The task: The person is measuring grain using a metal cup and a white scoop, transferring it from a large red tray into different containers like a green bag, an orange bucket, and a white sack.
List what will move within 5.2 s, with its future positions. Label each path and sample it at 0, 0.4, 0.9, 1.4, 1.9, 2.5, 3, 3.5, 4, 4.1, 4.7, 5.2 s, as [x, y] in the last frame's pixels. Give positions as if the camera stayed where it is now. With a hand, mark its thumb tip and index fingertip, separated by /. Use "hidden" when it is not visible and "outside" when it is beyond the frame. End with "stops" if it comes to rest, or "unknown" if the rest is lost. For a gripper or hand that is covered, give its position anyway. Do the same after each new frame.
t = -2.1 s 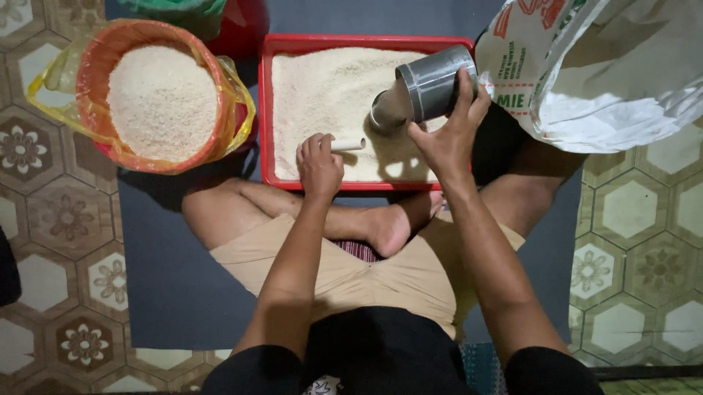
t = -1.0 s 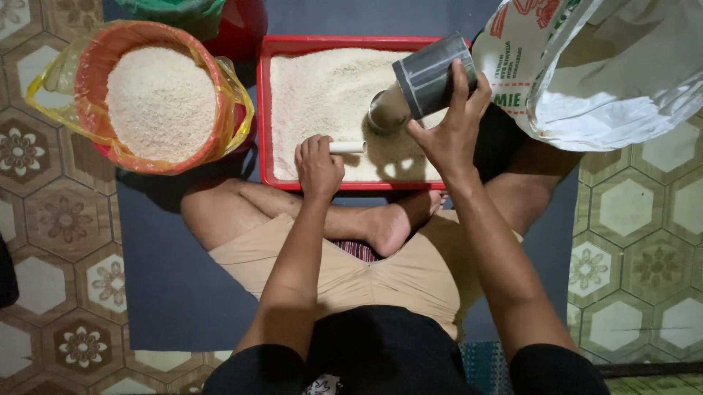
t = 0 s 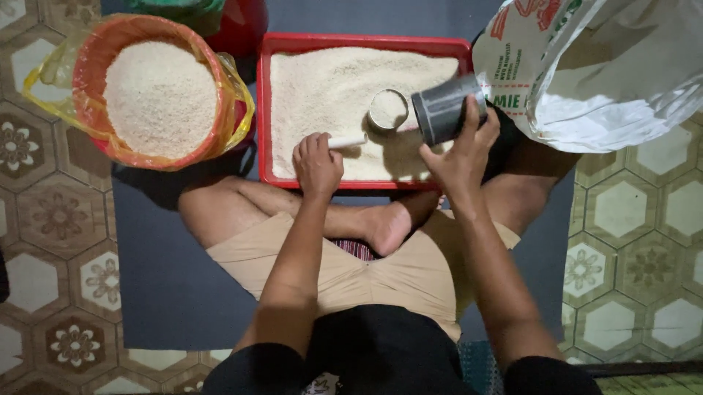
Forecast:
wide dark metal cup: [448, 109] [436, 148] [393, 155] [404, 155] [443, 110] [422, 85] [447, 86] [440, 102] [436, 128] [434, 132] stops
short white pipe: [337, 143] [331, 129] [331, 133] [331, 131] [333, 129] [328, 124] [323, 128] [321, 133] [322, 134] [324, 131] [324, 124] [325, 136]
left hand: [333, 153]/[329, 137] [327, 150]/[316, 129] [372, 148]/[359, 139] [336, 143]/[325, 124] [329, 151]/[321, 134] [328, 148]/[317, 129] [326, 151]/[313, 129] [331, 144]/[314, 130] [334, 144]/[317, 129] [335, 143]/[319, 128] [333, 144]/[319, 131] [328, 153]/[319, 135]
right hand: [427, 146]/[471, 95] [412, 170]/[450, 130] [366, 174]/[406, 137] [393, 166]/[437, 144] [412, 140]/[476, 100] [405, 128]/[438, 81] [424, 125]/[470, 73] [413, 133]/[464, 85] [415, 152]/[464, 108] [413, 157]/[461, 114] [474, 129]/[477, 139] [464, 141]/[464, 157]

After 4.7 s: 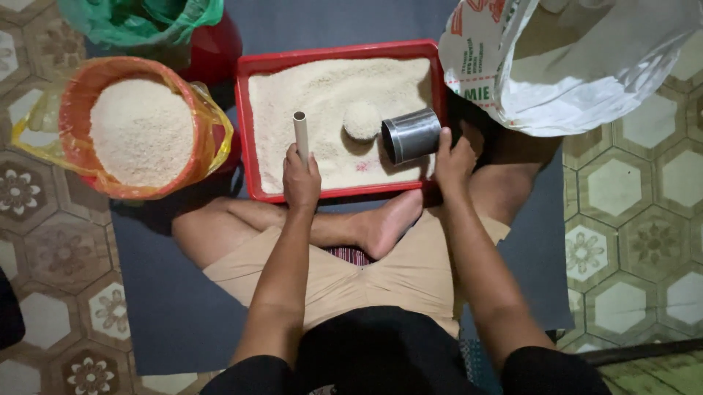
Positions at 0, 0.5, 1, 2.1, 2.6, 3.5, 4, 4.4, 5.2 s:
wide dark metal cup: [412, 136] [412, 136] [412, 136] [417, 128] [432, 119] stops
narrow shiny metal can: [361, 123] [361, 123] [361, 123] [361, 123] [361, 123] [361, 123] [361, 123] [361, 123] [339, 125]
short white pipe: [301, 137] [304, 148] [303, 141] [350, 100] [359, 113] [350, 103] [367, 133] [365, 171] [359, 175]
left hand: [312, 155]/[296, 144] [307, 165]/[296, 148] [309, 164]/[296, 147] [343, 131]/[336, 105] [345, 141]/[346, 116] [338, 130]/[339, 104] [350, 152]/[358, 132] [357, 177]/[343, 148] [358, 140]/[315, 106]
right hand: [445, 127]/[452, 135] [441, 139]/[446, 155] [443, 138]/[447, 158] [409, 135]/[449, 107] [452, 111]/[447, 113] [451, 112]/[443, 117] [447, 112]/[438, 121] [443, 113]/[434, 122] [452, 122]/[443, 130]

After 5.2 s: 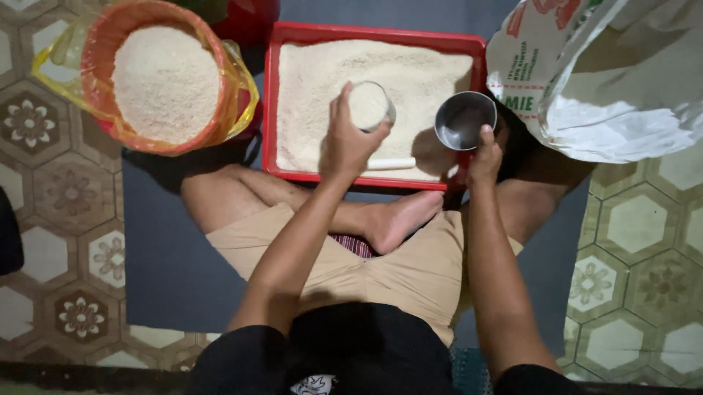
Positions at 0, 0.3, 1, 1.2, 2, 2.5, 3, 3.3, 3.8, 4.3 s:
wide dark metal cup: [466, 121] [464, 122] [463, 119] [464, 120] [462, 118] [464, 118] [460, 119] [445, 118] [435, 56] [370, 80]
narrow shiny metal can: [370, 108] [272, 74] [173, 63] [168, 61] [166, 53] [149, 66] [169, 48] [286, 105] [324, 136] [335, 126]
left hand: [388, 126]/[350, 84] [281, 89]/[221, 50] [124, 67]/[141, 42] [112, 68]/[133, 39] [122, 52]/[143, 35] [102, 61]/[121, 45] [126, 54]/[143, 30] [261, 87]/[262, 82] [315, 131]/[301, 132] [354, 136]/[314, 114]
right hand: [486, 124]/[474, 131] [484, 129]/[492, 113] [485, 128]/[492, 114] [485, 127]/[493, 113] [484, 128]/[487, 114] [486, 126]/[475, 122] [481, 126]/[490, 112] [442, 127]/[481, 102] [407, 79]/[452, 34] [361, 108]/[382, 54]

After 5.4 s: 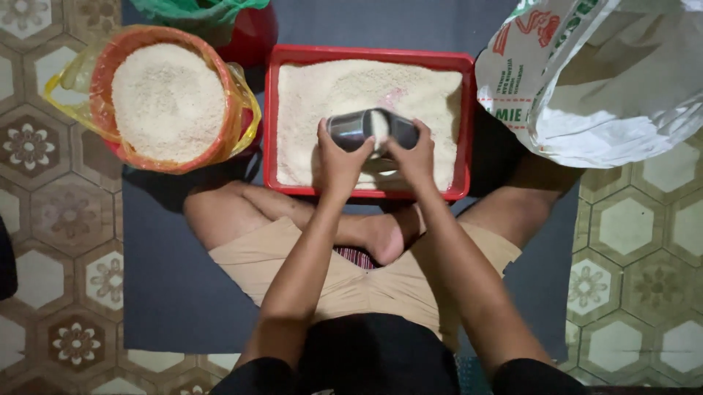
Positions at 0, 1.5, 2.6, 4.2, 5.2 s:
wide dark metal cup: [394, 131] [428, 101] [439, 119] [429, 131] [429, 131]
narrow shiny metal can: [350, 131] [389, 126] [380, 132] stops
orange bucket with yellow liner: [165, 99] [165, 99] [165, 99] [163, 18] [198, 16]
red bucket with green liner: [204, 14] [204, 14] [204, 14] outside [150, 70]
left hand: [374, 143]/[323, 120] [376, 153]/[385, 144] [236, 159]/[215, 165] [129, 27]/[154, 24] [85, 161]/[123, 128]
right hand: [383, 140]/[414, 119] [405, 141]/[446, 86] [449, 122]/[473, 115] outside [222, 94]/[228, 106]

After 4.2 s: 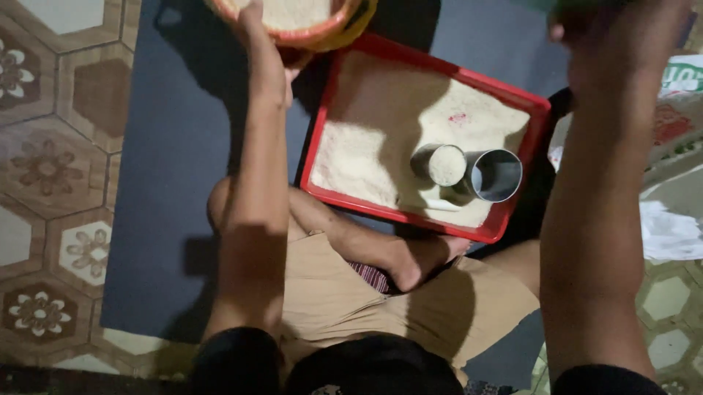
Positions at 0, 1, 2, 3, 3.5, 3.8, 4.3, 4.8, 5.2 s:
wide dark metal cup: [492, 176] [492, 176] [492, 176] [494, 172] [495, 172] [499, 174] [498, 188] [497, 191] [498, 196]
short white pipe: [448, 205] [448, 205] [448, 205] [448, 205] [448, 205] [451, 216] [438, 208] [429, 200] [438, 184]
orange bucket with yellow liner: [288, 5] [442, 84] stops
red bucket with green liner: [571, 7] [300, 93] [303, 140] stops
left hand: [250, 9]/outside [200, 194]/[228, 141] [399, 214]/[389, 186] [448, 170]/[417, 156] [457, 182]/[440, 165] [450, 232]/[451, 221] [430, 218]/[433, 205] [413, 214]/[425, 198] [433, 208]/[434, 188]
right hand: outside [373, 138]/[364, 145] [521, 214]/[559, 200] [513, 204]/[528, 194] [514, 205]/[531, 195] [522, 206]/[543, 198] [536, 220]/[562, 206] [522, 218]/[553, 205] [487, 223]/[546, 204]

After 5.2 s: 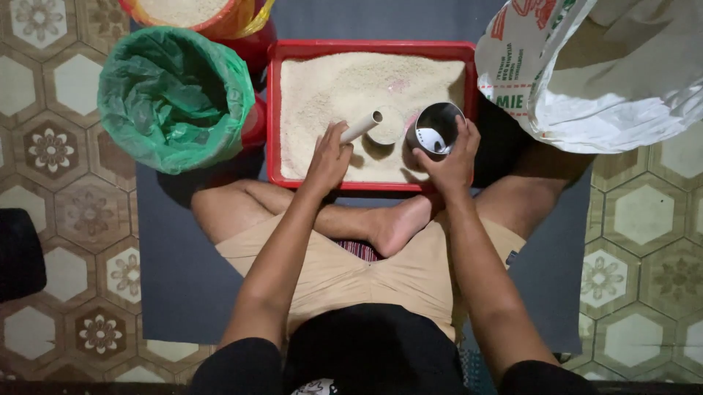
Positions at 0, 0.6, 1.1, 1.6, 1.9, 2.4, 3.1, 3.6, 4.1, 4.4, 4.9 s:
wide dark metal cup: [437, 131] [440, 126] [443, 121] [445, 119] [446, 120] [445, 118] [444, 120] [439, 124] [439, 120] stops
narrow shiny metal can: [383, 127] [383, 127] [383, 127] [383, 127] [383, 127] [383, 127] [383, 127] [376, 119] [212, 73] [186, 78] [179, 81]
short white pipe: [358, 128] [365, 97] [389, 104] [380, 132] [379, 132] [385, 115] [383, 170] stops
left hand: [348, 147]/[348, 130] [355, 126]/[356, 97] [371, 119]/[378, 98] [357, 146]/[371, 125] [355, 142]/[370, 124] [361, 131]/[373, 111] [382, 170]/[367, 131] [393, 137]/[358, 99] [213, 80]/[158, 54] [159, 80]/[161, 60] [143, 86]/[162, 64]
right hand: [414, 152]/[459, 116] [417, 148]/[456, 118] [421, 142]/[447, 142] [421, 140]/[448, 144] [422, 141]/[448, 145] [423, 140]/[449, 145] [421, 141]/[448, 146] [428, 140]/[472, 117] [435, 137]/[469, 115] [436, 136]/[469, 115] [432, 140]/[456, 117]

